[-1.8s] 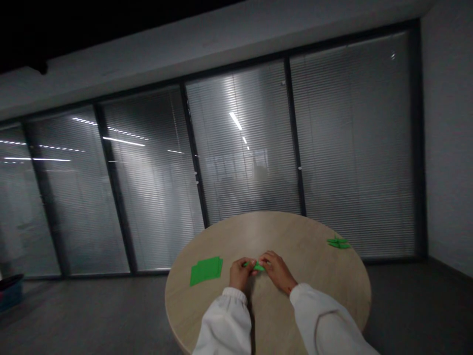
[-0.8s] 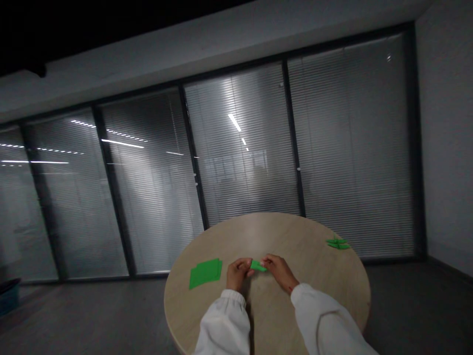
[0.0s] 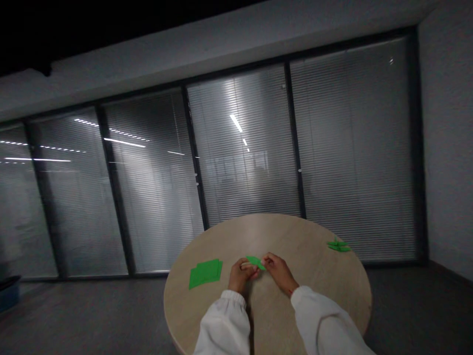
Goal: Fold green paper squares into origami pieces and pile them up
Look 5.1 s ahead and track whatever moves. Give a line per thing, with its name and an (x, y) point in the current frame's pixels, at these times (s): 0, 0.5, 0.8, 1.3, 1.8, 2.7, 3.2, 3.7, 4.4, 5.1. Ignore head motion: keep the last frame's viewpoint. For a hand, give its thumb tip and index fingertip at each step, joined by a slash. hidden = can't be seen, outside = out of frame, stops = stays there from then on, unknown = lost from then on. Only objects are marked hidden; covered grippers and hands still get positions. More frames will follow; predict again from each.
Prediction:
left hand: (260, 268)/(252, 264) (261, 269)/(254, 269) (261, 268)/(252, 271) (261, 269)/(256, 269) (259, 269)/(252, 273) (258, 264)/(255, 265) (259, 264)/(256, 265) (257, 264)/(254, 255) (252, 262)/(253, 263) (254, 262)/(250, 250)

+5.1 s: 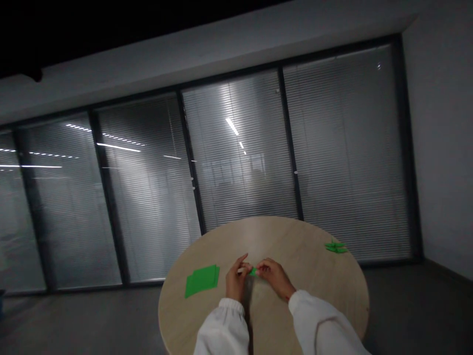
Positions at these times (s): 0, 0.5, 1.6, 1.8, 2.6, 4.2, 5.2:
left hand: (252, 267)/(247, 256) (258, 270)/(250, 256) (253, 269)/(252, 259) (255, 271)/(255, 266) (261, 273)/(261, 283) (263, 275)/(261, 273) (255, 270)/(254, 277)

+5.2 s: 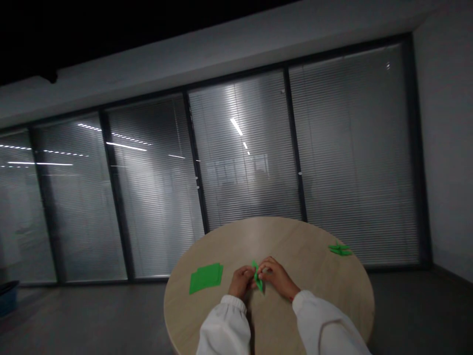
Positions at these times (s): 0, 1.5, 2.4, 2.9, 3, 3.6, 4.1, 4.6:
folded green paper: (258, 277) (258, 272) (256, 271) (256, 271) (258, 269) stops
left hand: (258, 269)/(257, 275) (258, 265)/(254, 273) (254, 263)/(254, 268) (255, 265)/(254, 263) (256, 264)/(258, 263) (261, 269)/(263, 262) stops
right hand: (258, 274)/(258, 275) (258, 268)/(260, 269) (256, 273)/(259, 280) (256, 271)/(258, 279) (258, 268)/(259, 275) stops

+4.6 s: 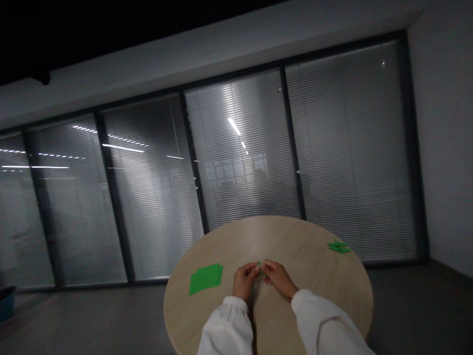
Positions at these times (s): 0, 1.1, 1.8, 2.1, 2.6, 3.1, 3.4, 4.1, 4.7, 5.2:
left hand: (261, 268)/(262, 264) (265, 274)/(250, 254) unknown

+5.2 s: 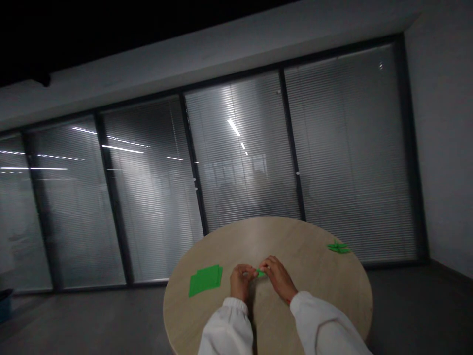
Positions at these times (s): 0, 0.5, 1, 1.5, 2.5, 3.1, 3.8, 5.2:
left hand: (256, 272)/(255, 272) (254, 273)/(252, 275) (261, 274)/(259, 272) (256, 268)/(255, 270) (259, 273)/(256, 270) (265, 275)/(257, 270) (265, 275)/(260, 279) (271, 279)/(269, 278)
right hand: (262, 266)/(260, 272) (263, 267)/(261, 271) (261, 270)/(258, 273) (259, 269)/(258, 270) (258, 275)/(262, 272) (260, 268)/(262, 270) (262, 264)/(262, 269) (263, 260)/(264, 264)

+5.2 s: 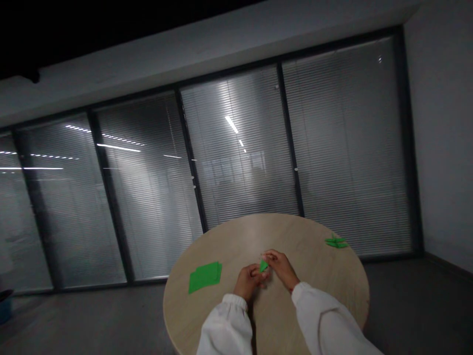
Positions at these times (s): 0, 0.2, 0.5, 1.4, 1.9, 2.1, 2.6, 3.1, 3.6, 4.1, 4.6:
left hand: (270, 274)/(268, 273) (266, 271)/(265, 271) (261, 266)/(261, 268) (263, 268)/(263, 271) (261, 267)/(261, 268) (259, 265)/(260, 267) (258, 266)/(260, 266) (259, 266)/(261, 266) (257, 266)/(259, 265) (256, 266)/(259, 264) (256, 267)/(256, 261)

